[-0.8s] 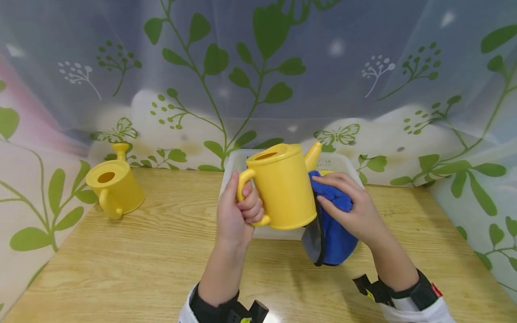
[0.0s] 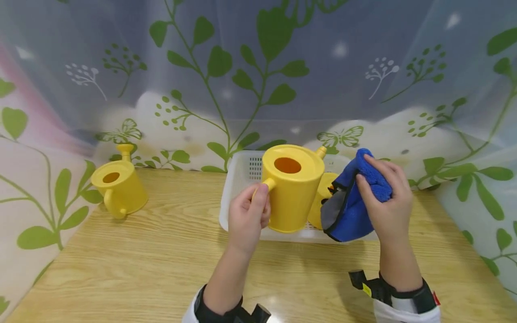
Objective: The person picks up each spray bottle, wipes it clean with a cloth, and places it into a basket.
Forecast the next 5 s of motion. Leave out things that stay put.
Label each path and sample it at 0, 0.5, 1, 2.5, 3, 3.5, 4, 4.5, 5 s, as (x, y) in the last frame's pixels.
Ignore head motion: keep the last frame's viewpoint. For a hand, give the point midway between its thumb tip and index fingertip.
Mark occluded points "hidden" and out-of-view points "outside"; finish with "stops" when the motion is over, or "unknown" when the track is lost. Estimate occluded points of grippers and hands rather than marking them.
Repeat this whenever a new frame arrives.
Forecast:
yellow watering can with plain spout: (290, 188) (268, 182) (264, 174) (269, 174) (272, 180) (270, 182) (287, 203) (267, 181) (279, 196)
blue cleaning cloth: (353, 200) (350, 202) (352, 205) (343, 212) (337, 209) (330, 208) (310, 193) (343, 214) (322, 202)
left hand: (266, 196) (273, 204) (279, 201) (276, 202) (281, 206) (288, 209) (293, 215) (282, 206) (290, 216)
right hand: (356, 168) (355, 169) (355, 171) (338, 175) (302, 188) (294, 194) (263, 177) (298, 200) (275, 182)

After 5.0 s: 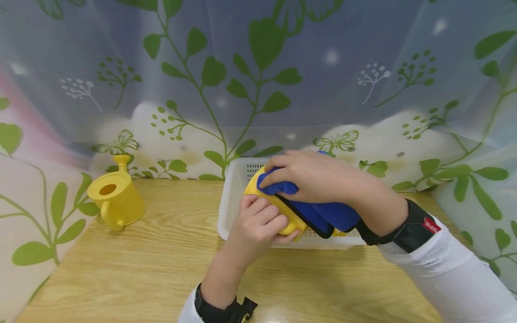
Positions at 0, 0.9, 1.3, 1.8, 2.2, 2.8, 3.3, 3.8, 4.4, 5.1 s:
yellow watering can with plain spout: (275, 203) (272, 197) (273, 197) (286, 210) (278, 203) (278, 198) (286, 209) (278, 201) (276, 198) (288, 208)
blue cleaning cloth: (318, 207) (339, 221) (339, 217) (314, 195) (329, 209) (351, 221) (326, 198) (338, 206) (351, 219) (332, 198)
right hand: (271, 189) (292, 207) (293, 203) (267, 180) (283, 194) (305, 203) (277, 181) (291, 190) (304, 192) (281, 173)

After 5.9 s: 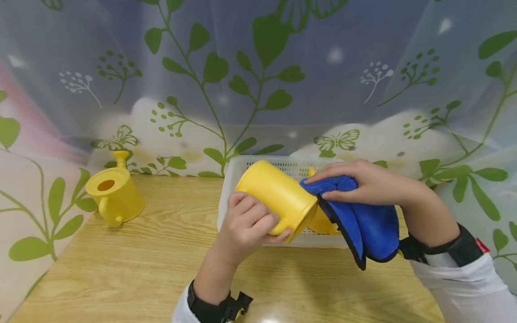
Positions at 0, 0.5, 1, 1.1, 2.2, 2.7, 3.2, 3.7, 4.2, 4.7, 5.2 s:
yellow watering can with plain spout: (277, 196) (284, 201) (282, 200) (280, 198) (291, 204) (288, 203) (273, 199) (278, 200) (280, 203) (273, 196) (270, 190)
blue cleaning cloth: (361, 217) (340, 197) (341, 199) (348, 204) (350, 206) (349, 211) (352, 220) (352, 218) (344, 218) (373, 214) (374, 232)
left hand: (282, 219) (289, 229) (283, 226) (280, 226) (291, 236) (286, 231) (274, 223) (276, 223) (276, 225) (268, 215) (253, 187)
right hand: (313, 189) (290, 168) (290, 172) (297, 176) (297, 178) (297, 184) (310, 195) (308, 192) (303, 193) (333, 184) (357, 191)

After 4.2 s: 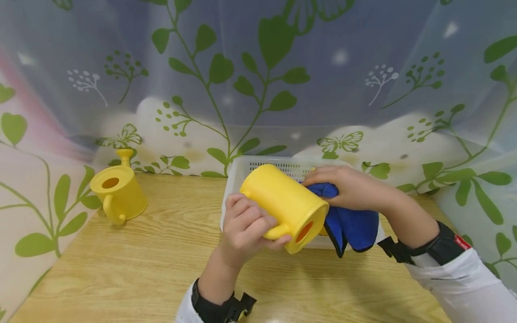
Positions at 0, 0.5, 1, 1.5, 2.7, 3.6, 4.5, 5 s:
yellow watering can with plain spout: (285, 204) (278, 197) (274, 191) (278, 194) (286, 187) (295, 199) (294, 203) (296, 203)
blue cleaning cloth: (348, 219) (377, 216) (378, 233) (381, 241) (377, 240) stops
left hand: (281, 225) (273, 215) (258, 187) (251, 178) (283, 189) (301, 208) (299, 227) (299, 227)
right hand: (307, 194) (337, 185) (361, 192) (365, 199) (360, 199) stops

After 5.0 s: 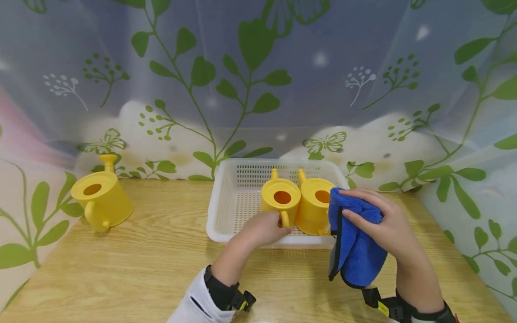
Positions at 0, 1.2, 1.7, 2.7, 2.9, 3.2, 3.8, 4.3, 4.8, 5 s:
yellow watering can with sprinkler head: (103, 199) (103, 199) (103, 199) (103, 199) (102, 198) (102, 199) (103, 200) (107, 202) (115, 202) (122, 200)
left hand: (285, 227) (155, 179) (107, 190) (98, 201) (97, 202) (98, 206) (105, 210) (110, 200) (104, 195) (106, 192)

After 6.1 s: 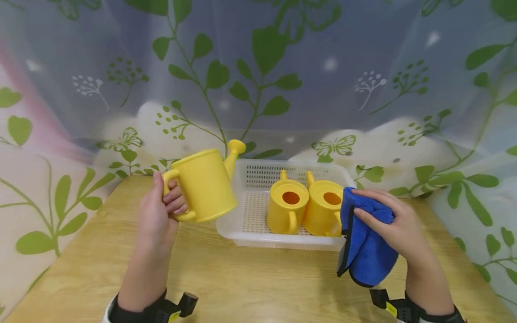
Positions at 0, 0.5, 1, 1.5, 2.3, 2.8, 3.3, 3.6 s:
yellow watering can with sprinkler head: (204, 186) (267, 200) (287, 203) (286, 203) (276, 196) (276, 191) (272, 188) (273, 187)
blue cleaning cloth: (368, 238) (367, 236) (371, 232) (342, 220) (301, 202) (304, 214) (304, 228) (300, 215)
left hand: (170, 178) (229, 182) (249, 185) (254, 186) (255, 191) (253, 190) stops
right hand: (349, 199) (350, 198) (357, 193) (327, 193) (278, 198) (275, 214) (275, 227) (276, 211)

